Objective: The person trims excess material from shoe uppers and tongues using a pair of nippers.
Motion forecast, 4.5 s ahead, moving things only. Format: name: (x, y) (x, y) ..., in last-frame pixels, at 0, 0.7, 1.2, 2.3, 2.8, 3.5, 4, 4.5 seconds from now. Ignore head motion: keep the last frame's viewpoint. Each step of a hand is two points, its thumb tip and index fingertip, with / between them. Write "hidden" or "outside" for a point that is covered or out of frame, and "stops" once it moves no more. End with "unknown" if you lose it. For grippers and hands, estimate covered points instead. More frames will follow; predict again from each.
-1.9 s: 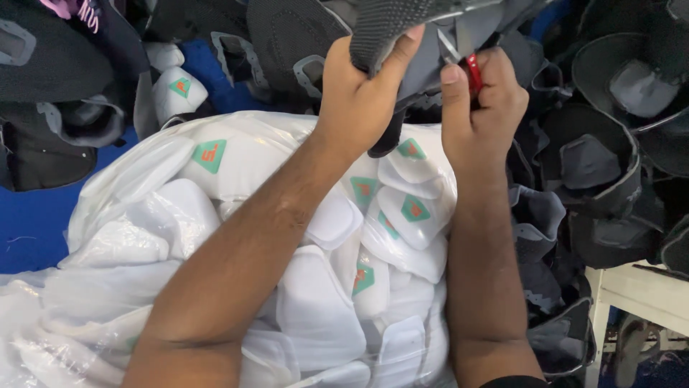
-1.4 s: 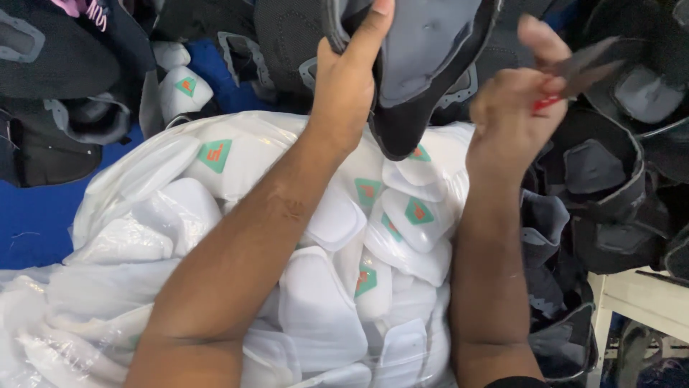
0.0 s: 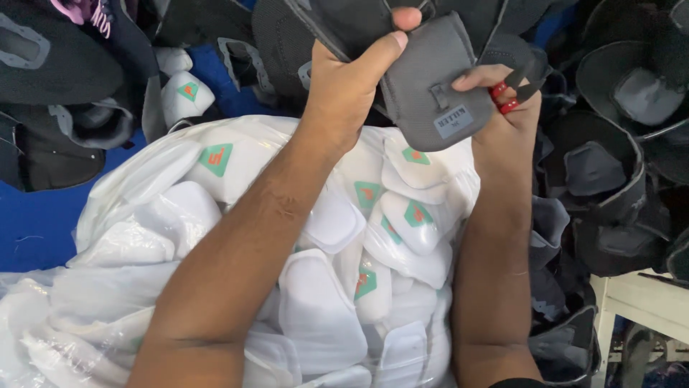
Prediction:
red-handled nippers: (510, 92) (538, 63) (556, 116) (504, 112) (545, 84) (453, 97) (445, 97) (452, 108)
black shoe upper with grey tongue: (420, 48) (449, 47) (489, 49) (449, 44) (443, 45) stops
left hand: (398, 39)/(405, 19) (425, 71)/(411, 23) (438, 97)/outside (451, 93)/(448, 76) (446, 62)/(437, 71) (409, 24)/(420, 67) (416, 30)/(422, 71) (413, 29)/(426, 66)
right hand: (460, 89)/(466, 84) (508, 56)/(502, 69) (505, 96)/(516, 113) (459, 92)/(467, 100) (515, 73)/(507, 81) (437, 110)/(459, 105) (428, 107)/(458, 113) (438, 118)/(461, 119)

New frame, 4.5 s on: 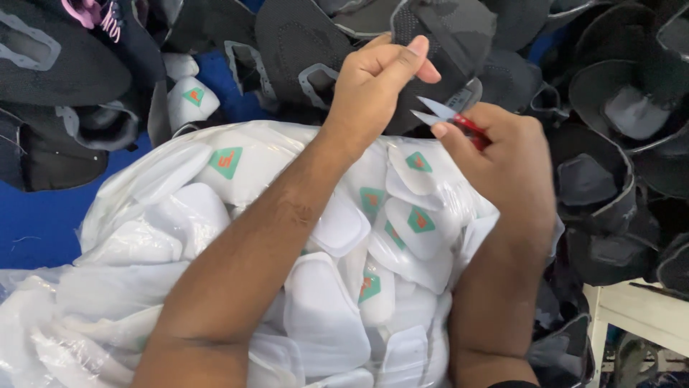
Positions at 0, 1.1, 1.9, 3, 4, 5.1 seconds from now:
red-handled nippers: (454, 120) (553, 92) (625, 101) outside hidden outside
black shoe upper with grey tongue: (447, 56) (461, 94) (476, 200) hidden hidden hidden
black shoe upper with grey edging: hidden outside outside outside (615, 25) (524, 110)
left hand: (418, 44)/(429, 79) outside (452, 178)/(453, 158) (444, 77)/(442, 105) (387, 5)/(457, 53) (338, 21)/(393, 3)
right hand: (440, 129)/(462, 130) (506, 107)/(518, 92) (629, 94)/(591, 99) outside outside/(688, 96) outside/(584, 6)

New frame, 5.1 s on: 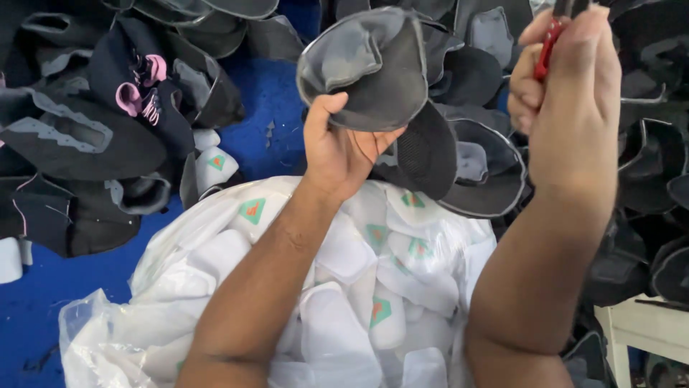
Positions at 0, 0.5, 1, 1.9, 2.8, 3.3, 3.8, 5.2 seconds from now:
red-handled nippers: (556, 32) (448, 115) (452, 125) (475, 106) (499, 135) (420, 135) (428, 132) (429, 137)
black shoe upper with grey tongue: (364, 70) (360, 75) (371, 78) (379, 93) (407, 106) (403, 100) (413, 100) (415, 112)
left hand: (340, 94)/(383, 76) (348, 101)/(378, 86) (349, 114)/(379, 94) (364, 140)/(381, 130) (385, 124)/(391, 107) (385, 121)/(388, 120) (396, 126)/(395, 119) (397, 126)/(401, 128)
right hand: (602, 32)/(531, 64) (441, 121)/(446, 122) (438, 124)/(448, 118) (466, 121)/(461, 135) (450, 135)/(474, 152) (422, 140)/(422, 148) (422, 138)/(429, 148) (415, 142)/(431, 154)

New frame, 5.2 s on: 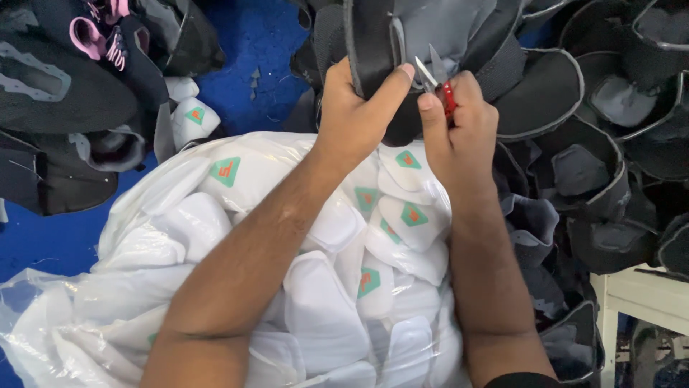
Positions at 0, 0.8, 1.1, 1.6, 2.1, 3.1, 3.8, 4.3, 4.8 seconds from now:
red-handled nippers: (441, 86) (443, 86) (435, 92) (434, 93) (433, 99) (497, 104) (533, 91) (459, 96) (534, 85)
black shoe upper with grey tongue: (428, 52) (400, 50) (395, 51) (396, 54) (407, 58) (365, 46) (401, 57) (403, 51) (410, 57)
left hand: (406, 70)/(409, 73) (362, 49)/(363, 53) (354, 44)/(354, 54) (353, 43)/(352, 55) (363, 46)/(362, 61) (324, 30)/(335, 40) (361, 54)/(363, 69) (366, 54)/(367, 70) (373, 63)/(379, 69)
right hand: (424, 91)/(442, 107) (422, 94)/(449, 81) (414, 105)/(442, 85) (418, 101)/(443, 87) (413, 107)/(441, 110) (471, 78)/(472, 90) (501, 81)/(495, 79) (488, 78)/(442, 113) (546, 82)/(496, 84)

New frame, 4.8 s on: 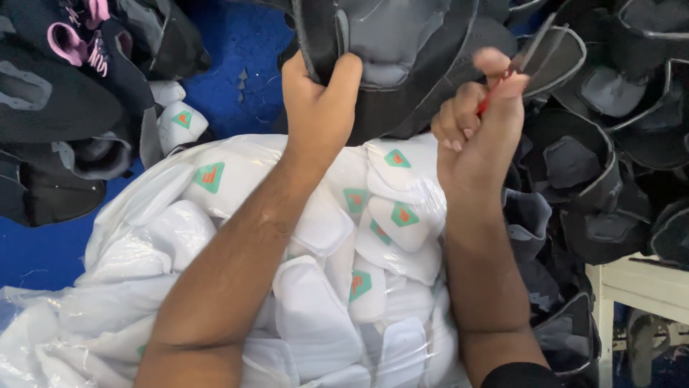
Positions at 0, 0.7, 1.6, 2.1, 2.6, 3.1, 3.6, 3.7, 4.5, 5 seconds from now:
red-handled nippers: (510, 75) (462, 94) (461, 79) (452, 89) (457, 86) (458, 91) (439, 103) (435, 102) (484, 83) (473, 76)
black shoe upper with grey tongue: (388, 52) (372, 48) (395, 83) (391, 95) (388, 108) (387, 111) (391, 111) (391, 111) (386, 108) (397, 108)
left hand: (351, 58)/(358, 65) (336, 47)/(340, 61) (399, 104)/(397, 14) (414, 111)/(396, 65) (396, 94)/(398, 82) (402, 95)/(394, 89) (386, 67)/(381, 86) (385, 64)/(381, 86) (375, 45)/(379, 68) (406, 79)/(401, 34)
right hand: (521, 72)/(473, 76) (501, 74)/(442, 106) (432, 77)/(430, 85) (431, 91)/(427, 99) (436, 94)/(433, 105) (446, 101)/(449, 105) (424, 106)/(441, 107) (420, 106)/(442, 107) (447, 84)/(467, 110) (425, 84)/(454, 95)

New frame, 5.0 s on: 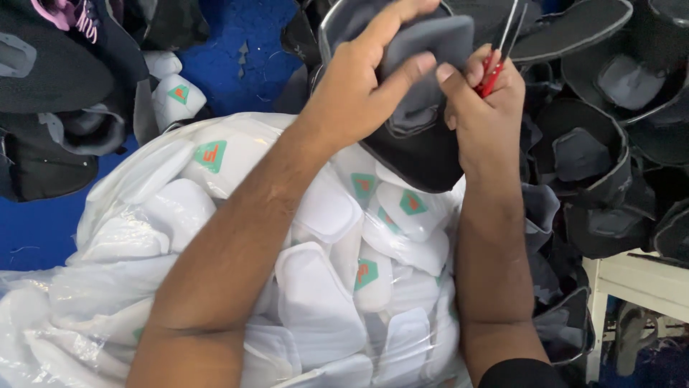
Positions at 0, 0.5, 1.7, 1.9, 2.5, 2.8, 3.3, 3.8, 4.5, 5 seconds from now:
red-handled nippers: (497, 60) (434, 64) (447, 62) (455, 65) (456, 75) (450, 78) (440, 84) (438, 79) (508, 47) (517, 61)
black shoe upper with grey tongue: (415, 92) (397, 49) (405, 92) (408, 91) (404, 95) (402, 99) (394, 118) (400, 90) (405, 84) (430, 67)
left hand: (429, 59)/(426, 9) outside (410, 25)/(420, 2) (418, 74)/outside (390, 4)/(387, 41) (392, 10)/(381, 47) (399, 29)/(427, 20) outside/(366, 43) outside/(366, 45) (412, 7)/outside
right hand: (445, 67)/(476, 80) (427, 68)/(443, 89) (423, 70)/(454, 89) (430, 63)/(460, 88) (434, 84)/(465, 83) (425, 87)/(459, 91) (412, 90)/(457, 105) (420, 87)/(450, 97) (492, 72)/(497, 78) (464, 84)/(453, 37)

